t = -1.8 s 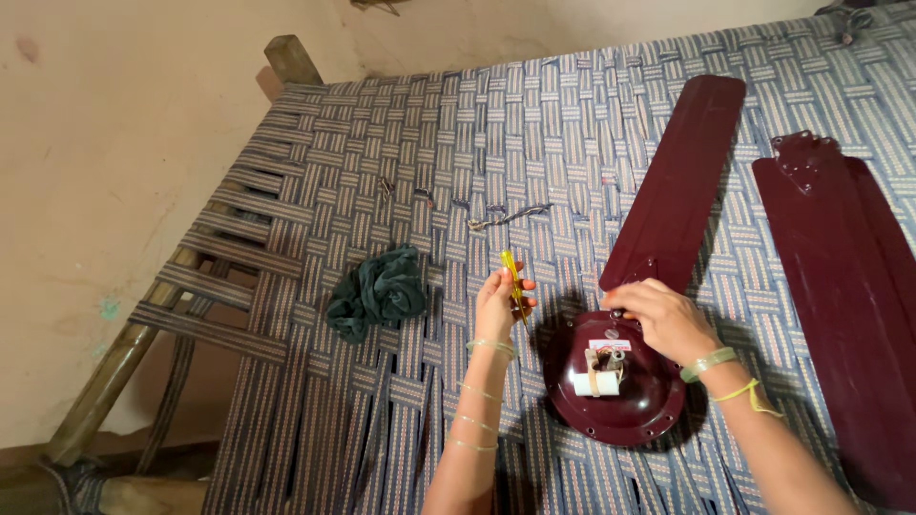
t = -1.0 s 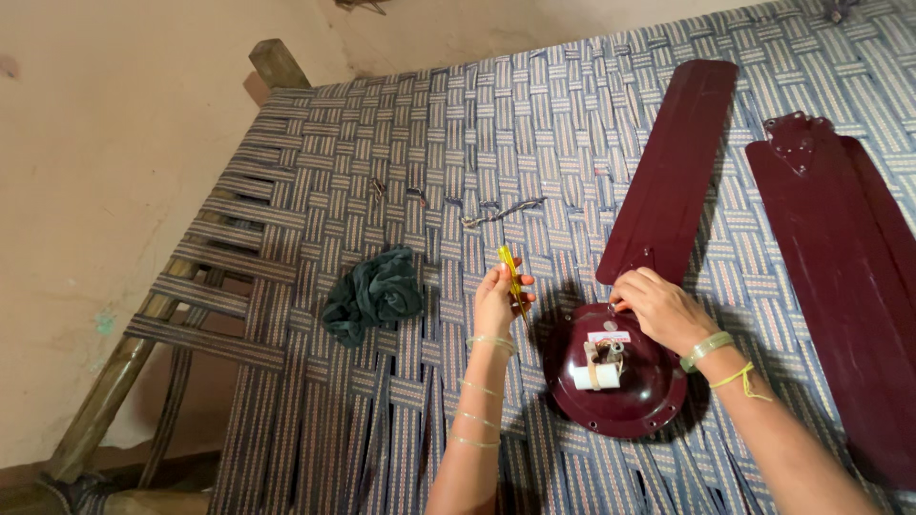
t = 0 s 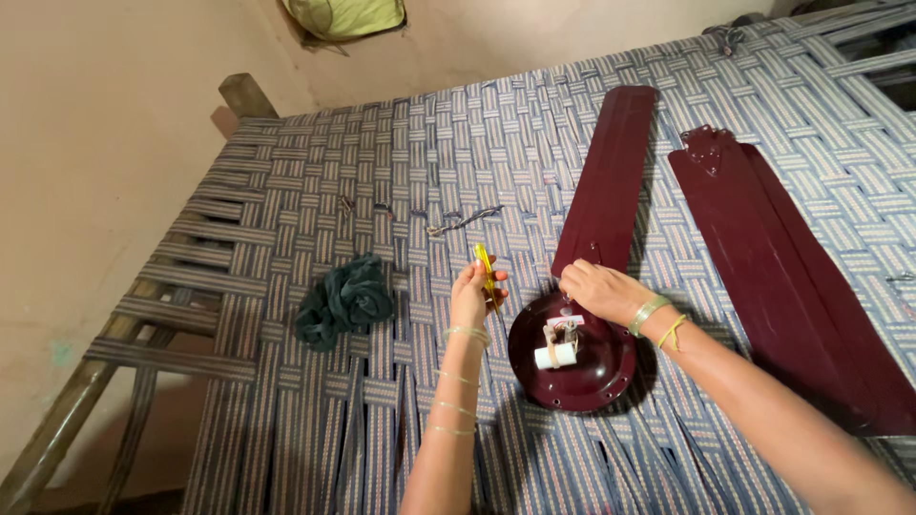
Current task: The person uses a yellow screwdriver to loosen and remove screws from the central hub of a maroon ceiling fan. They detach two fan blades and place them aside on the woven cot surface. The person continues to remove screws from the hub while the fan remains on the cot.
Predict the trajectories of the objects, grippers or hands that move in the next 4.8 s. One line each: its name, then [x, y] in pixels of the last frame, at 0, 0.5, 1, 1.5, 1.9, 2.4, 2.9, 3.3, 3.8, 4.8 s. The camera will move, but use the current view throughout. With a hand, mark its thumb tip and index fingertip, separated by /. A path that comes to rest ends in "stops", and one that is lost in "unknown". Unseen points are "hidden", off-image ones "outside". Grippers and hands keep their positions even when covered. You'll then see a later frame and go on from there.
yellow screwdriver: [487, 273] [487, 276] [483, 278] [487, 280] [480, 290] [499, 273] stops
maroon fan blade: [608, 180] [608, 180] [608, 180] [608, 180] [608, 180] [608, 180] [608, 180] [608, 180] [619, 174] [765, 175]
small metal screw: [565, 298] [561, 289] [560, 284] [773, 276] outside hidden hidden hidden hidden hidden
left hand: [478, 261]/[493, 260] [478, 265]/[493, 264] [475, 266]/[490, 265] [478, 274]/[492, 273] [472, 275]/[486, 274] [496, 272]/[498, 261] [504, 276]/[507, 260] [501, 271]/[504, 255] [493, 269]/[495, 259] [496, 265]/[498, 255]
right hand: [574, 294]/[570, 288] [572, 289]/[557, 281] [572, 286]/[567, 280] [727, 221]/[727, 215] outside [853, 219]/[844, 215] [648, 250]/[639, 243] [630, 266]/[640, 250] [643, 249]/[643, 236] [843, 286]/[851, 281]

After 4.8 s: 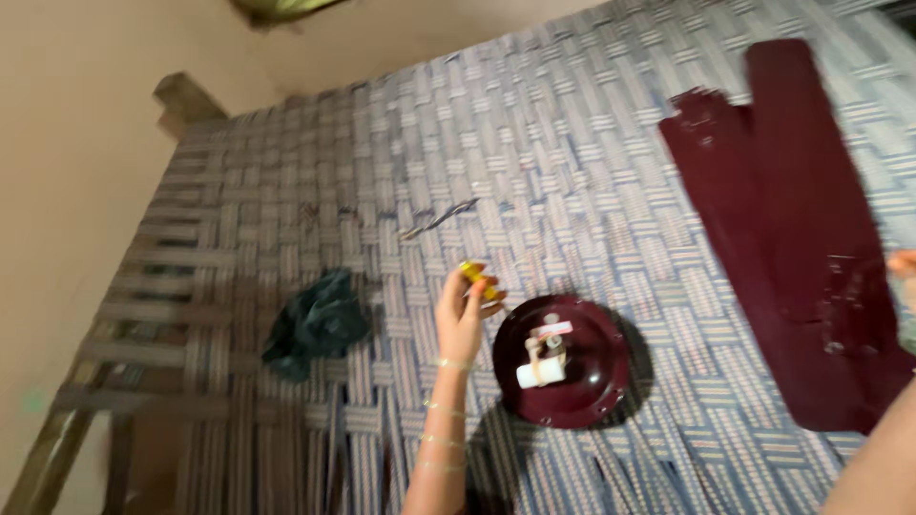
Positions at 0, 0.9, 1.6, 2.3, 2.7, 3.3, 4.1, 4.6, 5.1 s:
yellow screwdriver: [484, 285] [495, 282] [497, 286] [490, 294] [495, 289] [495, 293] [500, 288] stops
left hand: [480, 281]/[482, 268] [489, 296]/[495, 267] [493, 301]/[499, 279] [512, 306]/[503, 281] [508, 303]/[514, 294] [511, 302]/[506, 284] [517, 306]/[503, 294] [510, 305]/[514, 287] [518, 306]/[511, 299]
right hand: [852, 267]/[861, 260] [504, 265]/[490, 251] [494, 281]/[492, 269] [492, 293]/[483, 279] [501, 278]/[490, 273] [497, 281]/[485, 274] [503, 284]/[484, 276] [506, 277]/[484, 279] [497, 279]/[489, 271]

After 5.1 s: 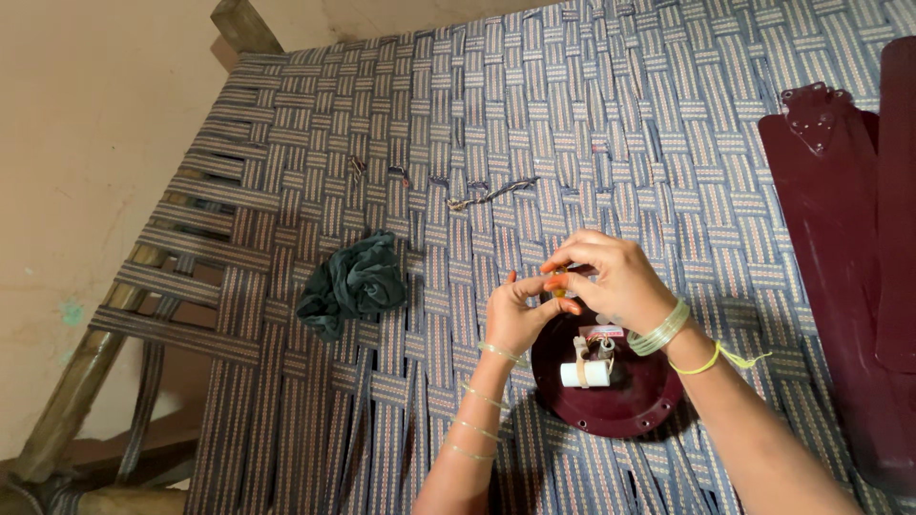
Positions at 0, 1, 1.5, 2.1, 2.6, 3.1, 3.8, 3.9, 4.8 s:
left hand: [571, 304]/[563, 295] [561, 305]/[561, 279] [564, 302]/[548, 294] [562, 309]/[555, 273] [569, 308]/[549, 296] [561, 298]/[567, 286] [575, 305]/[553, 288] [572, 304]/[550, 285] [565, 307]/[558, 267]
right hand: [559, 276]/[550, 266] [564, 273]/[542, 269] [556, 276]/[542, 266] [569, 273]/[538, 276] [548, 288]/[540, 274] [567, 278]/[537, 273] [561, 280]/[538, 277] stops

